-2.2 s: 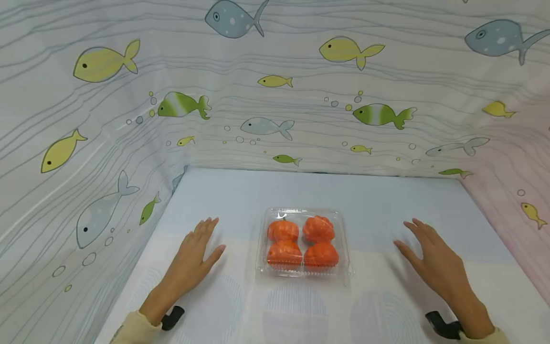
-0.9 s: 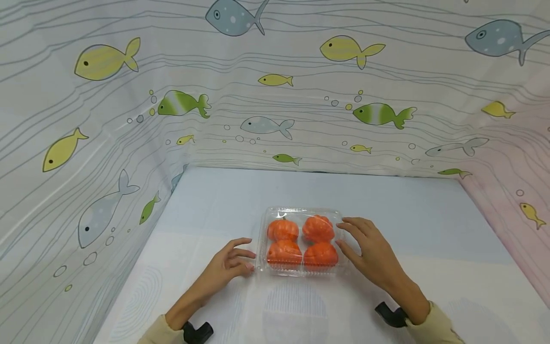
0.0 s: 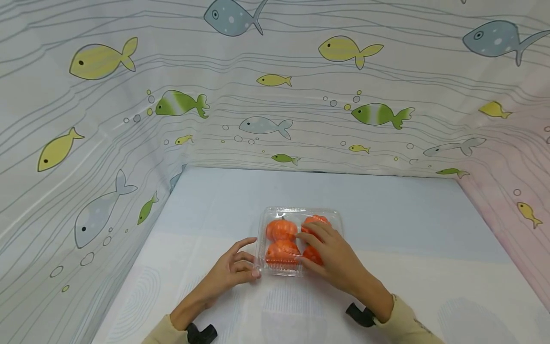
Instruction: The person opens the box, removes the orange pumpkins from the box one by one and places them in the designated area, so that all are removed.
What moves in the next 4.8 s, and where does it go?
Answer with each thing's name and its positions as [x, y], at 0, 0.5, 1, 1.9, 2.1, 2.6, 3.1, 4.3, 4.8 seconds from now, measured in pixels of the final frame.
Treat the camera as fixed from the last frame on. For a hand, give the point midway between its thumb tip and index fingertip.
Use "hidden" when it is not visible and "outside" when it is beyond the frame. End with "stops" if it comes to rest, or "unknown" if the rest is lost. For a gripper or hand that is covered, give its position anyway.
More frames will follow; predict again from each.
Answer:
right hand: [292, 250] [272, 261] [264, 263] [263, 261] [263, 261] [263, 261] [262, 259] [264, 260] [283, 262]

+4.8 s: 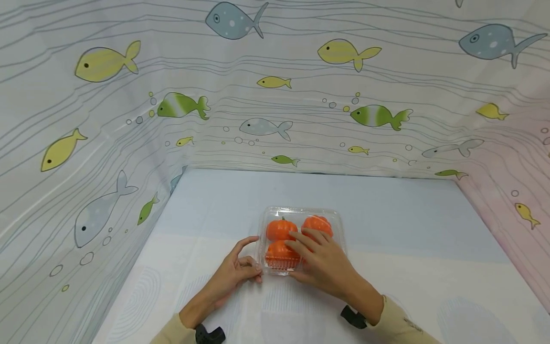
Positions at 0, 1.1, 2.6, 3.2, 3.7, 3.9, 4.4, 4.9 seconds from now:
right hand: [283, 261] [316, 262] [320, 262] [322, 260] [322, 259] [322, 259] [322, 257] [326, 249]

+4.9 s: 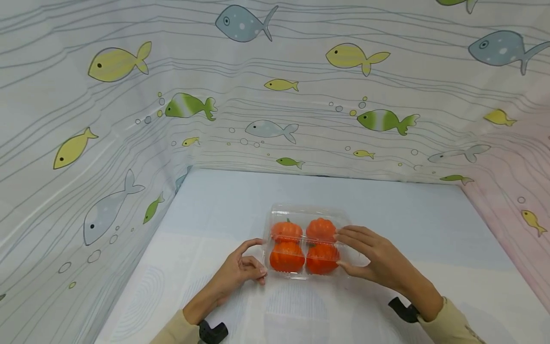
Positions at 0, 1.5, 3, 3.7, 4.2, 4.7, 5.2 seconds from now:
right hand: [333, 252] [360, 209] [340, 195] [336, 202] [334, 204] [337, 202] [334, 210]

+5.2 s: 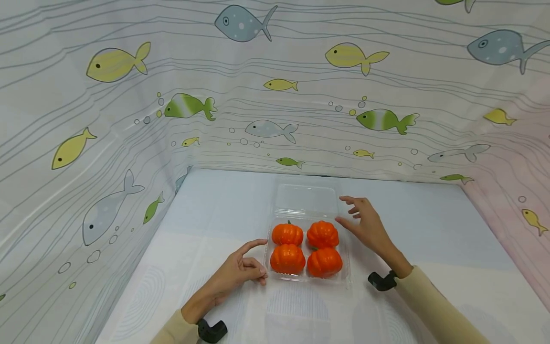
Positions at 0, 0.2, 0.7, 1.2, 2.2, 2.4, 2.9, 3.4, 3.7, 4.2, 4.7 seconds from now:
small orange pumpkin: [324, 263] [324, 263] [324, 263] [324, 263] [321, 263] [323, 263] [328, 257] [331, 248] [336, 239] [342, 230] [349, 222]
right hand: [334, 210] [332, 216] [326, 237] [319, 255] [314, 266] [317, 266] [321, 260] [328, 251] [333, 242] [341, 232] [347, 225]

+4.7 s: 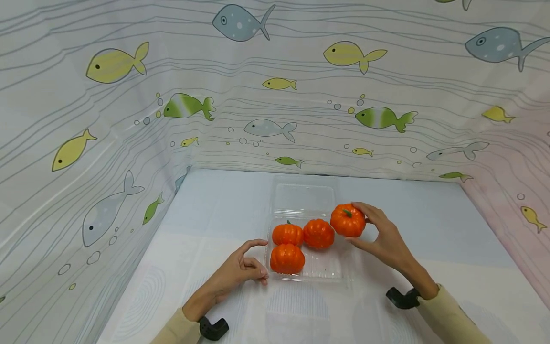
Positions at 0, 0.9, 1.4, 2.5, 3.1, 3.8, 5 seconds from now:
small orange pumpkin: [348, 221] [364, 208] [368, 201] [372, 199] stops
right hand: [346, 223] [363, 210] [366, 203] [370, 200] [370, 196] [354, 198] [313, 233]

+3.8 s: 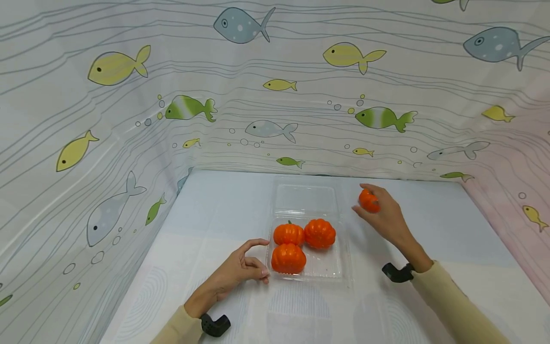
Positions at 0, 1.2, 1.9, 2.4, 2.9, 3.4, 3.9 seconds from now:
small orange pumpkin: [320, 234] [319, 236] [320, 246] [324, 253] [325, 249] [327, 234] [336, 228]
right hand: [354, 198] [314, 232] [310, 247] [317, 254] [317, 251] [320, 235] [331, 230]

